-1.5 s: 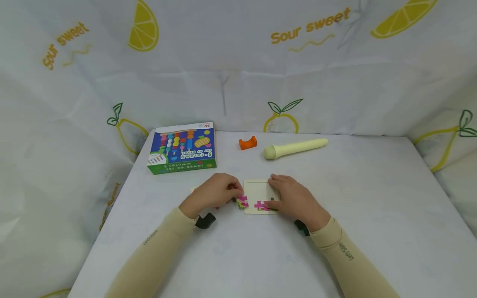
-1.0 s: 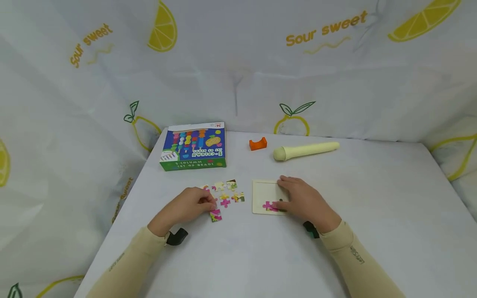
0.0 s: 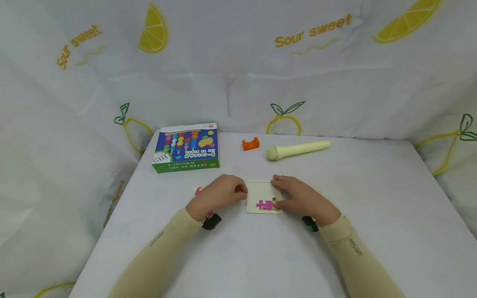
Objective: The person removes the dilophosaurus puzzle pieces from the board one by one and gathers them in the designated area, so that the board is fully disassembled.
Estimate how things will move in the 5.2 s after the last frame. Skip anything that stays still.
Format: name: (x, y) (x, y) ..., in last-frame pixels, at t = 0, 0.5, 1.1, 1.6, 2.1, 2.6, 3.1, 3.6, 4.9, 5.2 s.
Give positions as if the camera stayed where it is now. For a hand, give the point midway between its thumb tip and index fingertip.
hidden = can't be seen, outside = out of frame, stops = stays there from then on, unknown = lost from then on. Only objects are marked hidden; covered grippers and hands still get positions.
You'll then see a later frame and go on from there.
mostly pink puzzle piece: (265, 204) (265, 204) (269, 205) (268, 205) (269, 204) (267, 204) (246, 199) (224, 211) hidden hidden
left hand: (251, 198) (270, 204) (270, 208) (270, 207) (270, 205) (270, 202) (249, 197) (227, 209) (268, 203) (280, 204)

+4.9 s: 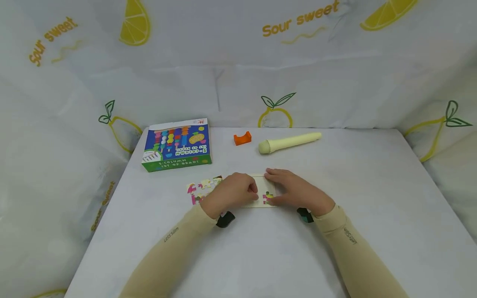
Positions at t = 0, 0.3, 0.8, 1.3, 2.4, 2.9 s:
left hand: (262, 197) (274, 197) (276, 199) (276, 199) (276, 193) unknown

